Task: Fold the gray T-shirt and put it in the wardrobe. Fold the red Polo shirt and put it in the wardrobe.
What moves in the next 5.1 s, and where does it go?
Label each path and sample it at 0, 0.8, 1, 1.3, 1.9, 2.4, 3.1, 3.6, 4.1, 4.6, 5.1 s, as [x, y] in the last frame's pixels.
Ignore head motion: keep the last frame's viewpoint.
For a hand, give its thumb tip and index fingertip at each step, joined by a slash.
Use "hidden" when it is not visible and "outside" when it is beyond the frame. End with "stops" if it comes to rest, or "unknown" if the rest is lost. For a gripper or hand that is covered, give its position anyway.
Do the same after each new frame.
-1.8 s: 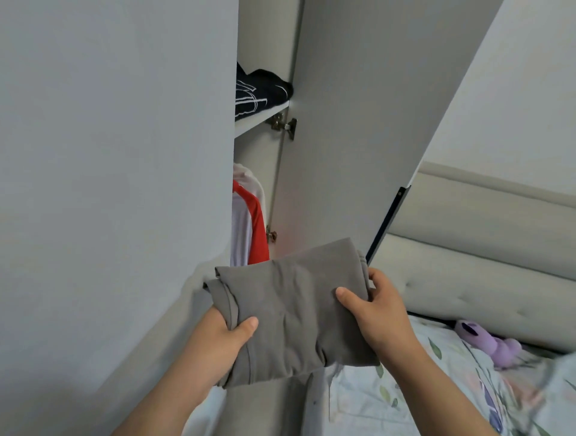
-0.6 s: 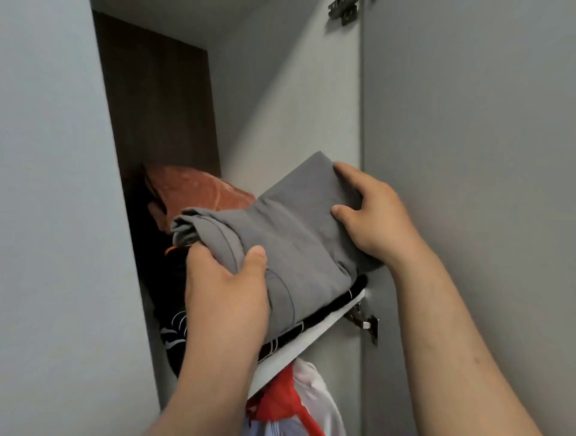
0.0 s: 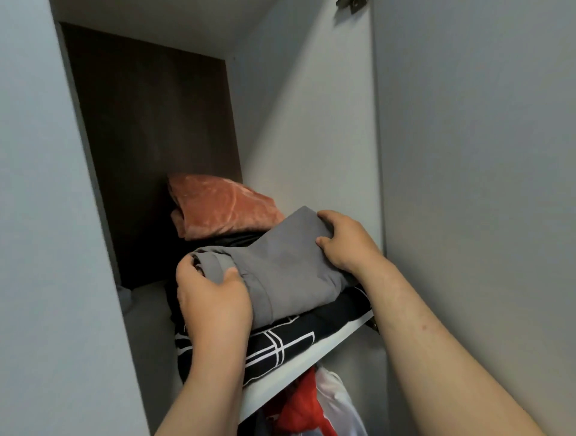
folded gray T-shirt: [275, 270] [262, 281] [257, 282] [262, 283] [262, 283] hidden hidden hidden hidden hidden hidden
left hand: [232, 263]/[196, 247] [289, 294]/[270, 299] [290, 295]/[271, 307] [323, 333]/[324, 313] outside unknown
right hand: [319, 238]/[319, 213] [296, 266]/[293, 280] [296, 267]/[296, 276] [339, 291]/[327, 288] outside unknown

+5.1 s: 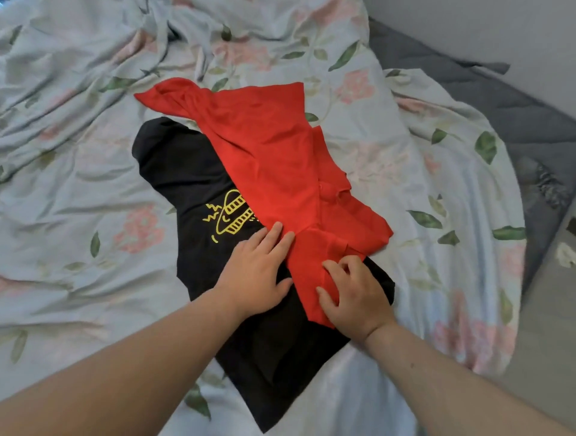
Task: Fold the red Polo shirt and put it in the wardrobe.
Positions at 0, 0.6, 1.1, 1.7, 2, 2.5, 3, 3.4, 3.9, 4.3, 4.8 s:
red polo shirt: [279, 175] [279, 175] [279, 175] [283, 194] [224, 239] [175, 271] [206, 270] [210, 283] [203, 256] hidden hidden
left hand: [296, 277]/[291, 226] [294, 269]/[286, 232] [294, 265]/[289, 229] [277, 261]/[285, 262] [161, 297]/[163, 323] [87, 360]/[52, 395] [265, 291]/[304, 290] [270, 306]/[285, 305] unknown
right hand: [318, 287]/[326, 266] [317, 287]/[328, 262] [318, 287]/[327, 264] [310, 301]/[305, 290] [196, 368]/[199, 338] [222, 355]/[238, 336] [218, 369]/[223, 376] [238, 371]/[233, 355] [230, 390]/[214, 369] unknown

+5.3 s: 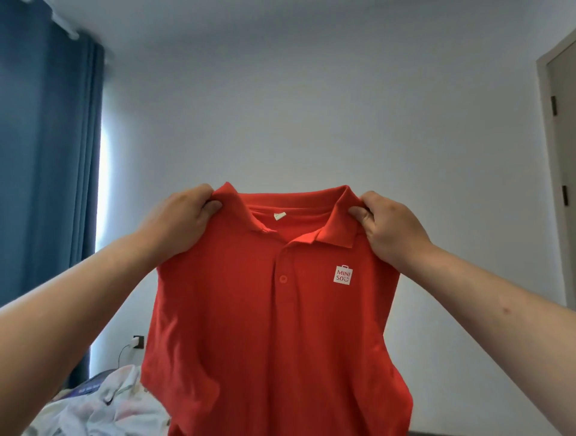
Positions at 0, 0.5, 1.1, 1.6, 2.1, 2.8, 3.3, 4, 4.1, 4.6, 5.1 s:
red polo shirt: [279, 328] [287, 338] outside outside outside outside outside outside outside outside outside
left hand: [217, 198]/[204, 209] [221, 216]/[205, 227] [259, 329]/[247, 338] outside outside outside outside outside outside outside outside
right hand: [351, 205]/[361, 216] [357, 223]/[373, 233] [364, 329]/[379, 340] outside outside outside outside outside outside outside outside

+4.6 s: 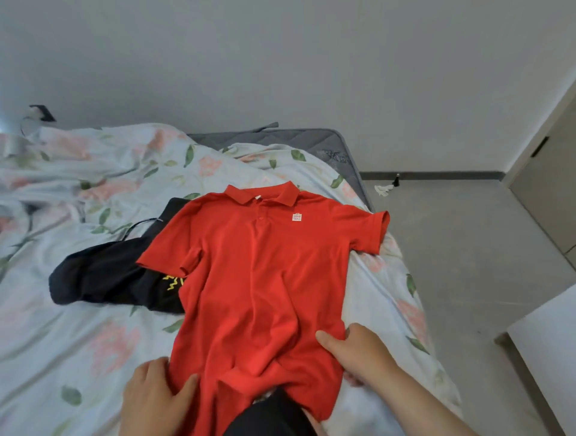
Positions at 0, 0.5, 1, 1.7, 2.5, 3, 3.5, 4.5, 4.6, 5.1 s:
red polo shirt: [259, 297] [255, 321] [253, 347] [262, 316] [268, 295] [272, 300] [268, 299] [255, 271] [255, 271] [262, 272]
left hand: [202, 379]/[174, 370] [158, 397]/[150, 416] outside [249, 339]/[240, 311] [249, 340]/[240, 309] [248, 338]/[239, 308] [248, 338]/[240, 309] [223, 309]/[216, 288] [188, 272]/[175, 264] [151, 236]/[152, 243]
right hand: [318, 335]/[337, 348] [368, 345]/[365, 349] [405, 411]/[399, 392] [352, 280]/[355, 290] [366, 227]/[364, 228] [349, 297]/[357, 302] [342, 273]/[348, 282] [213, 261]/[216, 241] stops

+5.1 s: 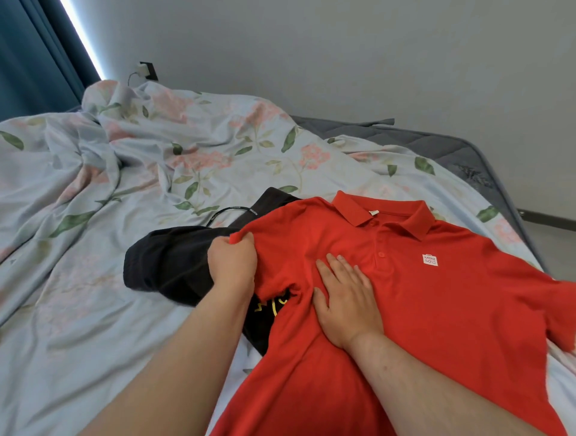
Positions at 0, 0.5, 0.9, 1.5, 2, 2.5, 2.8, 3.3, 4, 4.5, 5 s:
red polo shirt: [396, 333] [396, 328] [396, 325] [394, 323] [390, 326] [395, 328] [382, 330] [374, 334] [375, 331] [389, 334] [387, 334]
left hand: [245, 232]/[245, 242] [232, 209]/[219, 229] [222, 232]/[227, 225] [336, 238]/[317, 241] [317, 248]/[309, 222] [333, 313]/[308, 278] [329, 309]/[303, 279] [328, 307]/[301, 279] [329, 306]/[301, 278] [329, 306]/[303, 277] [331, 305]/[304, 274]
right hand: [317, 288]/[317, 257] [318, 286]/[318, 256] [317, 286]/[317, 256] [318, 291]/[321, 263] [332, 286]/[338, 261] [353, 283]/[345, 262] [389, 278]/[374, 264] [540, 297]/[539, 307] [553, 289]/[545, 284] [448, 278]/[441, 246] [458, 320]/[484, 284]

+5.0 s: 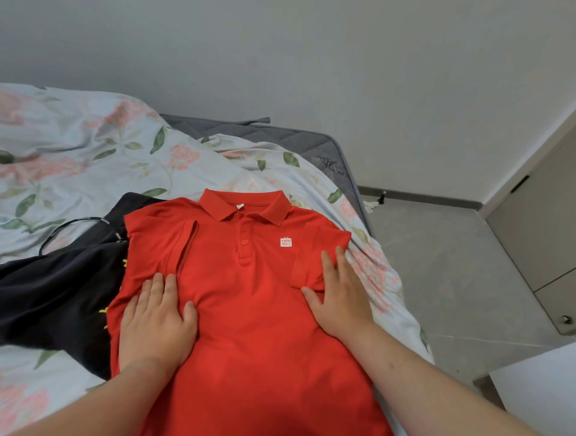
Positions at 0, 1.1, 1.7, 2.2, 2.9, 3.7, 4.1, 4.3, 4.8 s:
red polo shirt: [245, 315] [245, 317] [244, 311] [246, 312] [243, 357] [245, 422] outside outside outside
left hand: [189, 300]/[168, 276] [189, 299]/[168, 273] [189, 301]/[168, 276] [189, 299]/[168, 274] [192, 299]/[169, 274] outside outside outside outside
right hand: [303, 288]/[324, 254] [349, 238]/[336, 228] [312, 223]/[315, 231] [295, 263]/[310, 237] [330, 391]/[331, 337] outside outside outside/[512, 428] outside

